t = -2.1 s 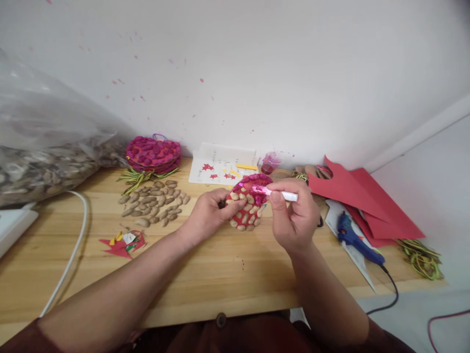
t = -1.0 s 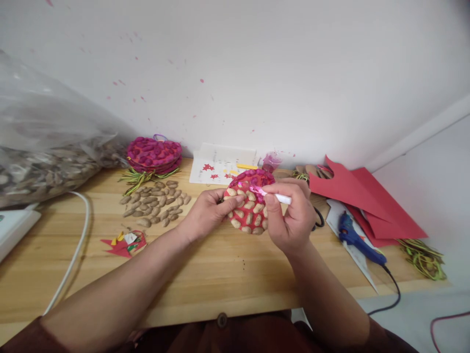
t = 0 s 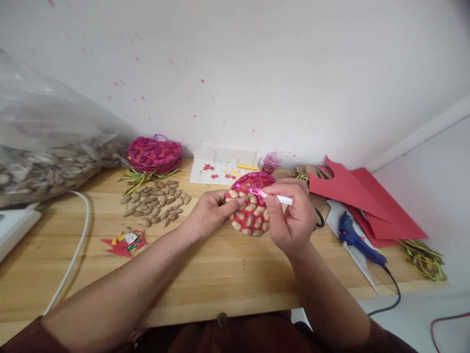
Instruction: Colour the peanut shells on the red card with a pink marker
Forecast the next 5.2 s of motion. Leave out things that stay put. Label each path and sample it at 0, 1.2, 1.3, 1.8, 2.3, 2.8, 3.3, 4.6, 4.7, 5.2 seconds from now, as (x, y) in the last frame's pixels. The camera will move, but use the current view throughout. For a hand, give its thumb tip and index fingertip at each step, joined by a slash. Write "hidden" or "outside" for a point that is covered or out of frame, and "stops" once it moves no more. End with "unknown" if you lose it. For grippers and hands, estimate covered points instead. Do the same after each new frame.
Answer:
white-barrelled pink marker: (270, 195) (269, 196) (269, 195) (272, 194) (266, 198) (265, 197) (267, 197) (265, 197) (264, 197) (261, 197)

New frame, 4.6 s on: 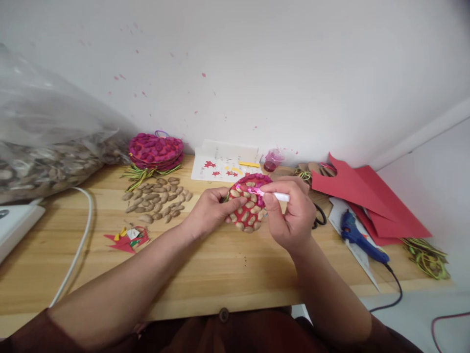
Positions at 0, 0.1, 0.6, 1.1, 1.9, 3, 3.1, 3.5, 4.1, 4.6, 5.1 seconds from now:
white-barrelled pink marker: (267, 194) (267, 194) (263, 194) (263, 198) (270, 194) (268, 193) (289, 178) (291, 147) (286, 150) (283, 174) (276, 183)
left hand: (253, 201)/(243, 207) (253, 201)/(242, 205) (252, 200)/(242, 206) (249, 201)/(237, 208) (251, 197)/(242, 204) (249, 195)/(241, 199) (246, 193)/(240, 198) (247, 196)/(239, 200) (247, 196)/(238, 202) (250, 196)/(244, 200) (252, 204)/(246, 205)
right hand: (266, 194)/(262, 192) (267, 194)/(263, 192) (264, 196)/(259, 193) (262, 198)/(259, 196) (269, 194)/(266, 193) (267, 195)/(263, 192) (293, 177)/(288, 174) (296, 140)/(294, 145) (285, 146)/(285, 150) (289, 166)/(281, 171) (280, 178)/(274, 182)

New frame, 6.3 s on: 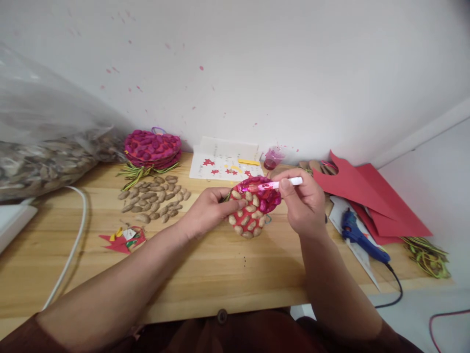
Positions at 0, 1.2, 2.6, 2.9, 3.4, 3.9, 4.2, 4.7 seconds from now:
left hand: (252, 205)/(246, 207) (250, 206)/(243, 205) (251, 202)/(245, 202) (249, 198)/(245, 200) (249, 198)/(245, 200) (250, 198)/(245, 200) (249, 199)/(246, 198) (247, 195)/(241, 201)
right hand: (282, 179)/(275, 183) (284, 182)/(276, 183) (280, 188)/(274, 185) (275, 191)/(270, 189) (276, 191)/(271, 188) (277, 191)/(271, 188) (272, 192)/(268, 190) (272, 192)/(267, 190)

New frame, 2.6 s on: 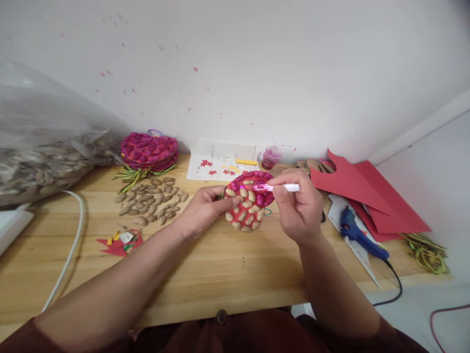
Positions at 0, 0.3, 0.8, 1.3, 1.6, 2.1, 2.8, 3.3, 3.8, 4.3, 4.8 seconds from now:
white-barrelled pink marker: (275, 187) (272, 191) (272, 189) (273, 191) (270, 192) (269, 191) (263, 194) (270, 187) (286, 145) (279, 150) (287, 168)
left hand: (248, 202)/(242, 203) (246, 198)/(243, 200) (246, 199)/(242, 200) (247, 198)/(242, 200) (246, 199)/(243, 198) (244, 196)/(238, 201) (247, 197)/(239, 204) (245, 199)/(238, 201) (243, 195)/(236, 200) stops
right hand: (276, 187)/(270, 185) (271, 191)/(267, 188) (272, 190)/(267, 188) (273, 191)/(267, 188) (268, 191)/(264, 190) (269, 192)/(264, 189) (263, 195)/(259, 194) (272, 188)/(267, 186) (287, 139)/(285, 144) (278, 147)/(278, 151) (293, 162)/(288, 164)

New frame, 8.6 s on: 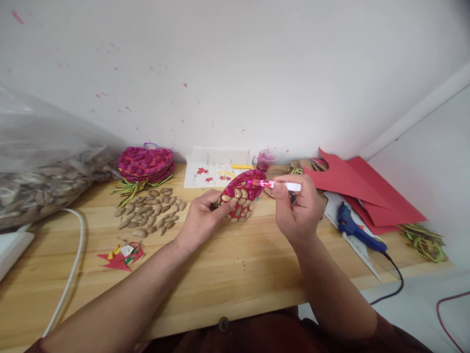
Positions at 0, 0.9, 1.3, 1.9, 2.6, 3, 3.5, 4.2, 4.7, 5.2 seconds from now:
white-barrelled pink marker: (278, 185) (273, 187) (273, 187) (273, 186) (271, 188) stops
left hand: (236, 203)/(232, 212) (241, 201)/(236, 208) (240, 201)/(237, 206) (239, 201)/(236, 204) stops
right hand: (276, 185)/(275, 182) (273, 188)/(271, 184) (273, 187)/(271, 184) (273, 187)/(270, 184) (271, 189)/(267, 186) stops

